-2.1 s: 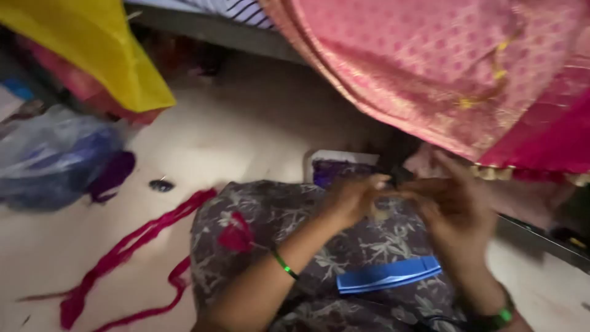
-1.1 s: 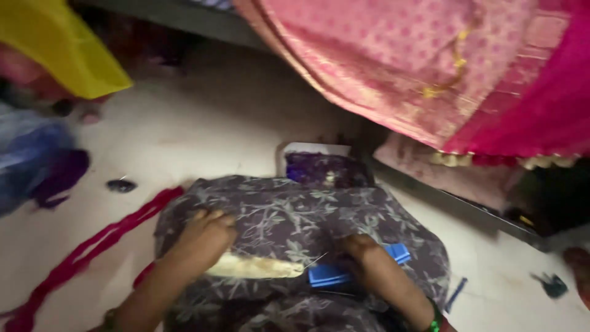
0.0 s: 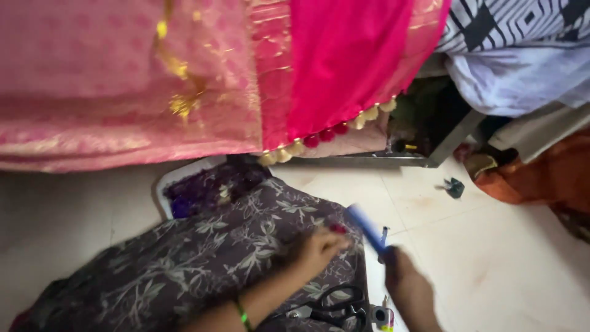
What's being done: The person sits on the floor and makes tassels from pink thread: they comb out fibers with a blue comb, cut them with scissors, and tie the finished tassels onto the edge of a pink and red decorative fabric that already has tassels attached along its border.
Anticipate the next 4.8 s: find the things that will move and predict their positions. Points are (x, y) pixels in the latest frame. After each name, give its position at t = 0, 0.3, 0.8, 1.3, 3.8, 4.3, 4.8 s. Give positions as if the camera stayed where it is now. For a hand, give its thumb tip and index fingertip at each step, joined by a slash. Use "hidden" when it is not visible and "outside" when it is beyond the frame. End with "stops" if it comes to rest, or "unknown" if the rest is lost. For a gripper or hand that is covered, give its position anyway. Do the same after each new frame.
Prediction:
blue comb: (371, 234) (369, 238) (335, 287) (298, 308) (298, 308) hidden hidden
pink thread tassel: (337, 229) (342, 244) (279, 203) (315, 242) hidden hidden hidden
left hand: (345, 242)/(346, 239) (329, 257)/(332, 253) (311, 231)/(312, 227) (300, 257)/(299, 256) (257, 222)/(242, 232) (223, 205)/(215, 203) (276, 222)/(274, 227)
right hand: (388, 261)/(391, 253) (383, 263)/(385, 260) (353, 278)/(353, 255) (352, 224)/(349, 227) unknown

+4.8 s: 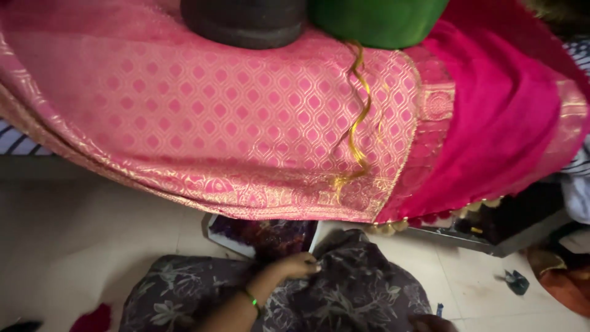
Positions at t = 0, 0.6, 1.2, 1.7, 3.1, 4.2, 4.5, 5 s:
pink thread tassel: hidden (369, 310) (361, 320) hidden (336, 288) (362, 285) (370, 287) (388, 261)
pink and red decorative fabric: (313, 120) (292, 133) (277, 135) (288, 145) (292, 148) (293, 149) (289, 153) (288, 152)
left hand: (321, 271)/(317, 274) (352, 227)/(361, 229) (364, 236)/(370, 237) (343, 249)/(348, 248) (358, 257)/(363, 256) (367, 256)/(385, 253) (372, 259)/(383, 256) (369, 261)/(384, 253)
right hand: (417, 316)/(416, 318) (373, 300)/(373, 291) (368, 320)/(371, 308) (357, 273)/(353, 268) (361, 277)/(359, 263) (402, 275)/(408, 272) (411, 266)/(417, 259) (452, 253)/(462, 246)

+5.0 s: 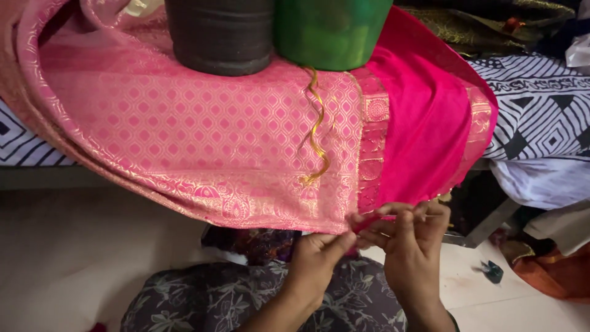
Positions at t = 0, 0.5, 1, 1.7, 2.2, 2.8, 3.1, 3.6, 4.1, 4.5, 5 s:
blue comb: hidden hidden outside outside (376, 271) (378, 252) (382, 243) (345, 278) (305, 317) stops
pink thread tassel: (361, 229) (347, 243) (343, 241) (339, 239) (333, 241) (329, 237) hidden hidden hidden (339, 249) hidden
left hand: (347, 231)/(359, 225) (344, 241)/(354, 245) (334, 234)/(336, 226) (343, 223)/(341, 212) (338, 226)/(339, 232) (336, 226)/(339, 235) (335, 226)/(337, 235) (330, 231)/(338, 232) (335, 250)/(335, 244) (337, 239)/(344, 240) (340, 240)/(346, 241)
right hand: (406, 213)/(414, 208) (335, 331)/(337, 300) (355, 232)/(348, 232) outside/(316, 329) (399, 271)/(382, 249) (388, 261)/(370, 238) (385, 257)/(368, 233) (343, 310)/(334, 298) (343, 229)/(338, 228) (342, 259)/(344, 242) (365, 169)/(357, 149)

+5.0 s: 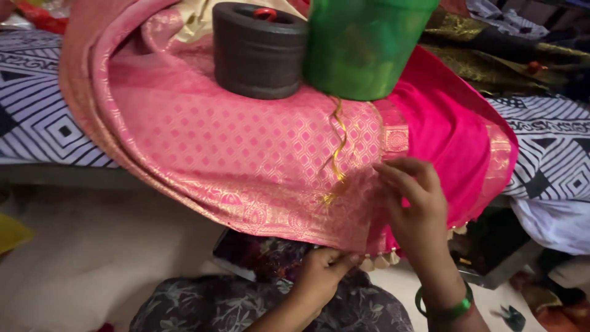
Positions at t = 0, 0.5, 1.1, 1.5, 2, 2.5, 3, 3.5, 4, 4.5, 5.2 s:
pink and red decorative fabric: (300, 161) (297, 163) (298, 166) (299, 161) (299, 155) (303, 159) (306, 157) (300, 160) (309, 162) (309, 164) (314, 161)
left hand: (356, 257)/(361, 258) (355, 259)/(358, 261) (357, 258)/(363, 257) (351, 256)/(357, 262) (344, 246)/(349, 251) (349, 256)/(355, 263) (352, 252)/(358, 259) (350, 266)/(353, 261) (340, 257)/(343, 252) (338, 259)/(340, 250) (342, 261)/(339, 257)
right hand: (385, 187)/(379, 167) (393, 224)/(397, 218) (390, 237)/(388, 232) (386, 317)/(384, 310) (525, 290)/(521, 286) (354, 300)/(348, 265) (351, 301)/(357, 271) (371, 243)/(367, 232) (338, 248)/(329, 237) (344, 246)/(341, 239) (365, 274)/(353, 265)

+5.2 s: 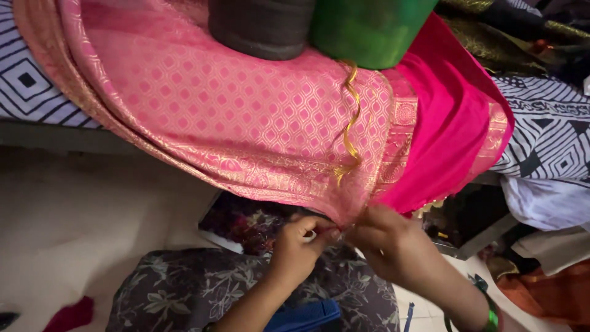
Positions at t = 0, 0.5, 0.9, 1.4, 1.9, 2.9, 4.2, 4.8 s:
pink and red decorative fabric: (312, 127) (311, 135) (304, 125) (301, 130) (299, 128) (303, 126) (303, 129) (296, 131)
left hand: (336, 233)/(333, 229) (336, 237)/(333, 224) (331, 233)/(333, 228) (323, 235)/(326, 222) (336, 231)/(335, 228) (334, 224)/(329, 222) (334, 233)/(333, 229) (338, 245)/(337, 240)
right hand: (361, 247)/(350, 238) (341, 223)/(322, 210) (359, 242)/(357, 230) (328, 217)/(313, 204) (350, 227)/(350, 227) (344, 225)/(341, 225) (348, 241)/(343, 222) (352, 217)/(354, 211)

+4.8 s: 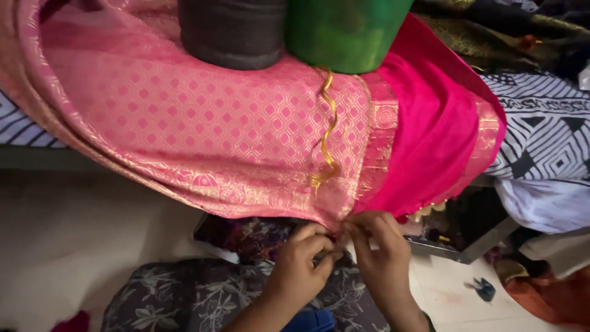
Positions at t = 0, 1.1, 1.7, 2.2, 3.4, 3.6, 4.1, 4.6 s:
pink thread tassel: (332, 245) (332, 236) (333, 236) (332, 233) (334, 235) hidden hidden hidden
left hand: (334, 255)/(333, 250) (317, 230)/(316, 220) (321, 235)/(318, 235) (324, 228)/(326, 220) (331, 227)/(329, 226) (325, 226)/(327, 227) (339, 230)/(334, 226) (339, 232)/(337, 227)
right hand: (348, 226)/(349, 219) (356, 245)/(343, 236) (353, 242)/(345, 229) (359, 247)/(345, 230) (351, 230)/(348, 207) (337, 230)/(336, 219) (347, 233)/(345, 220) (349, 239)/(349, 225)

